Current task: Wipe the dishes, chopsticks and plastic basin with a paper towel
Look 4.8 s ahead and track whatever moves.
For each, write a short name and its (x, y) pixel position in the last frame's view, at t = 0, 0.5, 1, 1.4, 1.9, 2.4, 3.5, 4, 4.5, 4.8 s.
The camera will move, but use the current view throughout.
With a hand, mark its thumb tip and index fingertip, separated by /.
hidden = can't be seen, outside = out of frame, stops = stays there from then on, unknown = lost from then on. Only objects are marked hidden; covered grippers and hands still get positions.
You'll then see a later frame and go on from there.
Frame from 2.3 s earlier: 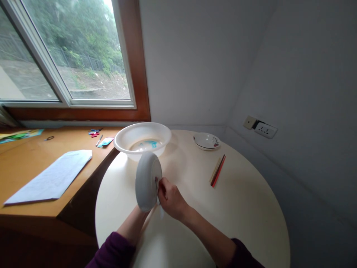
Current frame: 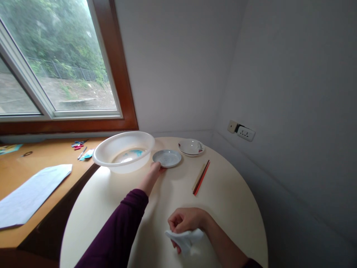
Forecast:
white paper towel: (184, 239) (184, 240) (184, 241) (184, 245) (183, 244) (189, 220) (216, 178) stops
white bowl with red flowers: (191, 146) (191, 146) (191, 146) (191, 146) (191, 146) (191, 146) (191, 146) (191, 146) (194, 141) (176, 161)
left hand: (163, 163)/(160, 160) (161, 161)/(161, 163) (159, 165)/(159, 165) (132, 173)/(125, 162) (122, 167)/(119, 161) (119, 171)/(112, 162) (176, 159)/(175, 160) (193, 150)/(190, 153) (192, 151)/(187, 147) (168, 176)/(167, 169)
right hand: (175, 237)/(176, 233) (175, 237)/(176, 235) (174, 239)/(175, 236) (173, 244)/(175, 238) (173, 243)/(175, 238) (181, 213)/(183, 211) (218, 171)/(216, 173) stops

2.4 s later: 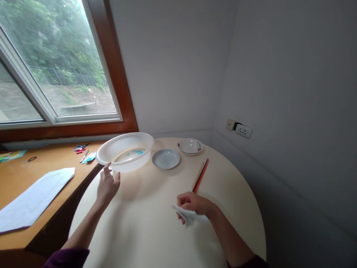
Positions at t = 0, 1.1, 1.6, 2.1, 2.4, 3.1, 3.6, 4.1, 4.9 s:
white paper towel: (188, 216) (215, 176) (214, 176) (215, 177) (213, 176) (209, 181) (203, 182) (196, 191) (180, 210)
white bowl with red flowers: (190, 145) (190, 145) (190, 145) (193, 140) (175, 160) (139, 193) (142, 188) stops
bunch of red and wooden chopsticks: (200, 176) (200, 176) (200, 176) (200, 176) (200, 176) (200, 176) (200, 176) (192, 185) (172, 200)
left hand: (120, 172)/(113, 164) (176, 159)/(174, 160) (192, 149)/(189, 152) (190, 150)/(186, 147) (167, 175)/(166, 168) (131, 211)/(136, 204) (133, 201)/(136, 196) (128, 191)/(125, 179) (125, 194)/(129, 184)
right hand: (180, 209)/(183, 208) (216, 168)/(214, 170) (216, 168)/(215, 171) (217, 168)/(214, 172) (215, 169)/(212, 171) (207, 172)/(208, 176) (203, 178)/(196, 168) (197, 187)/(189, 182) (180, 201)/(172, 190)

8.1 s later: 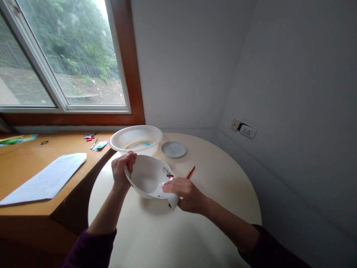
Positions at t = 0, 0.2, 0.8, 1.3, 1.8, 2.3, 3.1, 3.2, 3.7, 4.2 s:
white paper towel: (172, 197) (161, 216) (154, 195) (153, 206) (150, 178) (164, 183) (165, 193) (162, 189) (165, 189) (168, 185)
white bowl with red flowers: (150, 176) (152, 188) (162, 171) (158, 180) (164, 182) (154, 179) (161, 181) (162, 176) (156, 180) (159, 176)
left hand: (131, 155)/(131, 172) (139, 153)/(134, 168) (139, 163)/(153, 160) (139, 172)/(149, 168) (144, 172)/(153, 169) (136, 169)/(144, 166) (150, 174)/(154, 171) (152, 177)/(155, 173) (144, 171)/(148, 168) (145, 171)/(146, 168)
right hand: (168, 197)/(162, 196) (161, 210)/(160, 210) (162, 188)/(164, 195) (165, 214)/(154, 207) (150, 194)/(146, 180) (174, 195)/(165, 194) (171, 196)/(165, 194) (169, 194)/(163, 192) (173, 192)/(168, 194) (176, 188)/(169, 190)

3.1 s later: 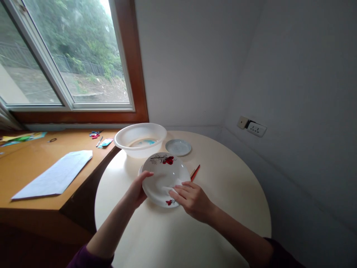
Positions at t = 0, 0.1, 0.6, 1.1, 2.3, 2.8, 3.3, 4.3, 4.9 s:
white paper towel: (170, 191) (167, 187) (170, 188) (173, 183) (185, 149) hidden hidden (185, 203) (190, 187)
white bowl with red flowers: (166, 179) (167, 175) (161, 178) (164, 174) (179, 192) (191, 193) (186, 181) (172, 173) (165, 167)
left hand: (155, 172)/(159, 169) (157, 175)/(159, 171) (149, 169)/(152, 166) (150, 169)/(151, 165) (182, 181)/(180, 175) (182, 171)/(169, 160) (171, 163)/(168, 158) (160, 160)/(157, 158) (153, 159)/(151, 158)
right hand: (176, 194)/(170, 193) (174, 193)/(168, 191) (178, 191)/(173, 193) (181, 187)/(174, 189) (197, 154)/(182, 146) unknown

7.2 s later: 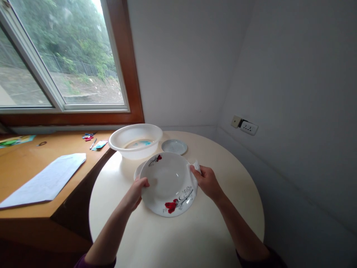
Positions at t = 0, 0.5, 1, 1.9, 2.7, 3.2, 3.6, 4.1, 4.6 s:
white paper towel: (195, 173) (196, 185) (192, 184) (214, 174) (213, 172) stops
white bowl with red flowers: (168, 184) (173, 195) (168, 175) (180, 136) (175, 142) stops
left hand: (148, 184)/(148, 179) (155, 182)/(157, 180) (150, 169)/(151, 164) (176, 142)/(177, 140) (176, 146)/(173, 142) (175, 147)/(173, 144) (174, 148)/(172, 145) stops
right hand: (190, 166)/(200, 178) (185, 175)/(186, 182) (188, 169)/(188, 181) (218, 165)/(214, 168) (217, 164)/(211, 167) stops

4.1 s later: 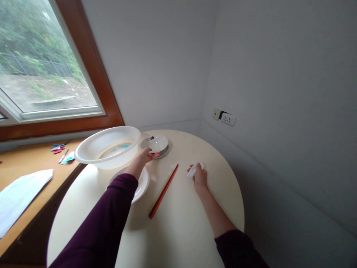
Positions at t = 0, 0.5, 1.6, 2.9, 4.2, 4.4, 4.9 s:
white paper towel: (194, 170) (193, 170) (193, 171) (189, 176) (194, 181) (178, 172) (143, 189)
plain white bowl: (141, 184) (141, 184) (133, 183) (143, 180) (153, 174) (148, 175) (145, 177)
left hand: (154, 151)/(152, 150) (155, 152)/(152, 150) (116, 187)/(111, 191) (121, 205)/(125, 186) (131, 190)/(136, 185) (121, 187)/(129, 183) (118, 189)/(124, 187)
right hand: (198, 162)/(191, 166) (198, 162)/(192, 166) (191, 166)/(190, 164) (184, 173)/(189, 172) (189, 181)/(194, 178) (173, 174)/(178, 171) (143, 188)/(143, 178)

